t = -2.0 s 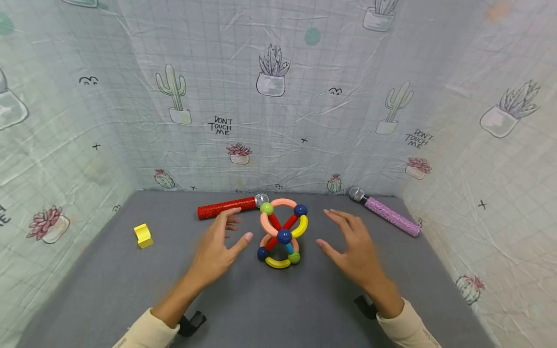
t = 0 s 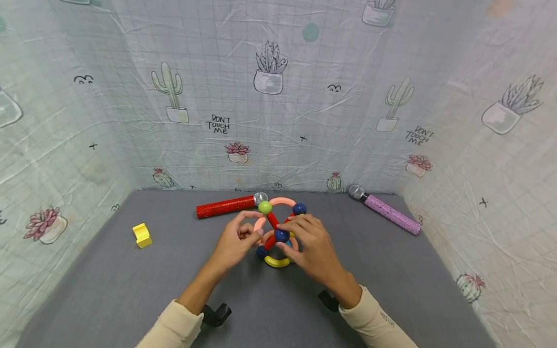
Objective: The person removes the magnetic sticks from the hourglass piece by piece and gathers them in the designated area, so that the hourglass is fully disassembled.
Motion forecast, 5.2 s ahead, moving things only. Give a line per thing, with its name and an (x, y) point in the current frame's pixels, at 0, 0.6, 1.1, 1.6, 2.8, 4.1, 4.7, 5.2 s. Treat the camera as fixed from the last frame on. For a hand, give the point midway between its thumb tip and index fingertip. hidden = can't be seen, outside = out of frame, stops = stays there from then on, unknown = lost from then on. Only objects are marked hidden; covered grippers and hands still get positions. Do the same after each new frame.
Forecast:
pink curved magnetic stick: (259, 223) (230, 237) (180, 249) (154, 258) (150, 262) stops
dark blue magnetic ball: (282, 235) (282, 235) (281, 235) (282, 235) (282, 234) (279, 232) (240, 223) (218, 221)
left hand: (260, 224) (230, 238) (179, 251) (150, 260) (243, 241) (283, 235) (242, 223) (219, 220)
right hand: (276, 239) (275, 239) (275, 239) (278, 238) (285, 238) stops

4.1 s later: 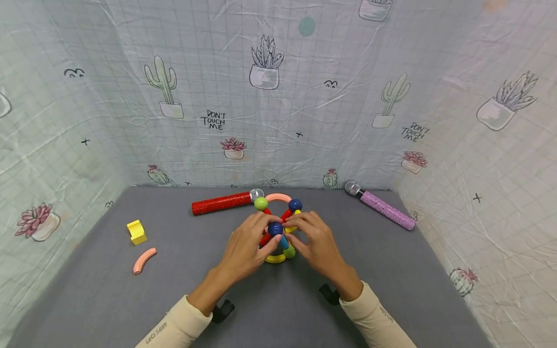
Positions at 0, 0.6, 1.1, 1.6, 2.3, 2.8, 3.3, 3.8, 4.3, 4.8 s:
dark blue magnetic ball: (275, 229) (236, 220) (214, 218) stops
short red magnetic stick: hidden (277, 232) (277, 232) (277, 232) (277, 232) (277, 234) (282, 231) (321, 234) (361, 239) (379, 250)
left hand: (279, 231) (238, 220) (215, 217) (214, 218) (252, 200) (270, 206) stops
right hand: (282, 233) (282, 233) (283, 233) (282, 233) (280, 237) (273, 237) (278, 234) (316, 230) (356, 234) (374, 245)

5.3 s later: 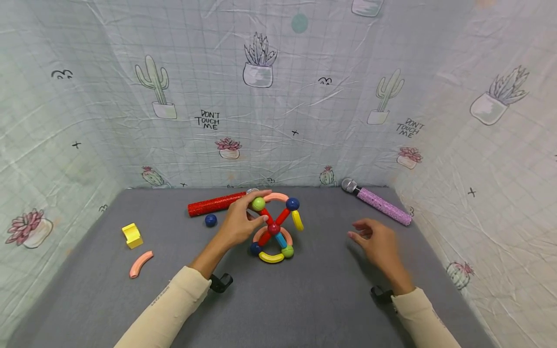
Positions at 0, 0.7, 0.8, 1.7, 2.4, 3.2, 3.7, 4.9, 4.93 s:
yellow curved magnetic stick: (297, 220) (297, 220) (297, 220) (297, 220) (295, 218) (257, 244) (185, 254) hidden hidden
left hand: (268, 206) (268, 206) (268, 205) (275, 213) (294, 218) (260, 243) (190, 254) (177, 253) (182, 250)
right hand: (351, 230) (297, 206) (295, 201) (285, 190) (285, 190) (283, 189) (281, 190) (275, 198) (275, 198)

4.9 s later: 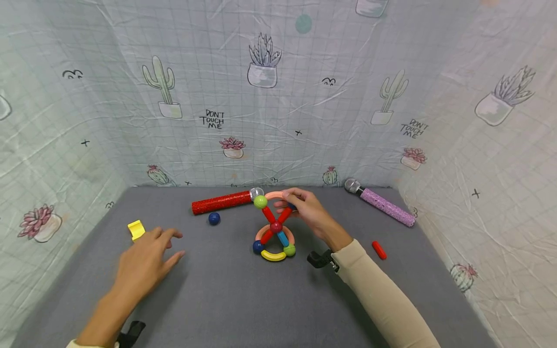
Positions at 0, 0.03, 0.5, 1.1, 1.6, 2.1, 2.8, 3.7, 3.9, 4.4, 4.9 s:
green magnetic ball: (260, 201) (260, 201) (260, 201) (259, 203) (258, 204) (250, 200) (210, 213) (205, 222) stops
left hand: (181, 249) (185, 246) (254, 209) (265, 206) (262, 208) (253, 202) (211, 212) (204, 219) (214, 211) (268, 200) (274, 196)

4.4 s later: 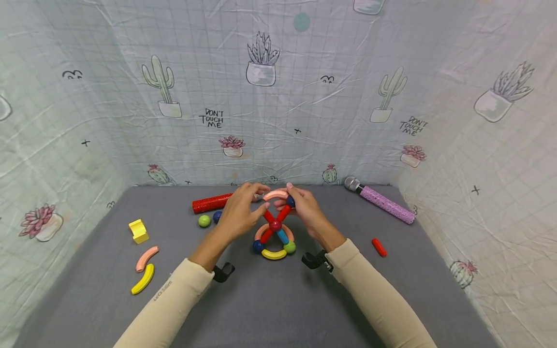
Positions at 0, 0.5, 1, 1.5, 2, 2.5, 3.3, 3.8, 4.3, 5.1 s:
pink curved magnetic stick: (276, 193) (276, 193) (264, 193) (229, 211) (190, 251) (173, 267) (171, 264) stops
left hand: (267, 198) (274, 195) (262, 193) (225, 208) (187, 243) (174, 257) (199, 240) (246, 213) (287, 202) (283, 196)
right hand: (278, 191) (280, 187) (279, 188) (279, 189) (279, 190) (279, 190) (290, 190) (292, 201) (288, 203) (286, 201)

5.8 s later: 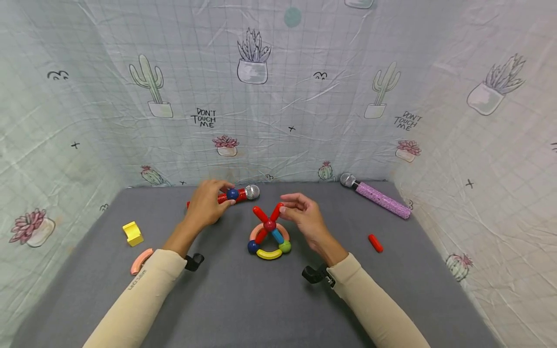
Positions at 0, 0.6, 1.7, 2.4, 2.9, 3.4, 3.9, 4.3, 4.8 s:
dark blue magnetic ball: (232, 194) (229, 211) stops
short red magnetic stick: (276, 212) (277, 213) (278, 210) (301, 207) (337, 219) (357, 235) stops
left hand: (233, 195) (227, 212) (270, 222) (271, 223) (271, 223) (271, 222) (271, 222) (272, 223) (267, 223)
right hand: (279, 203) (279, 205) (274, 211) (298, 209) (334, 222) (355, 237) (340, 226) (290, 218) (258, 216)

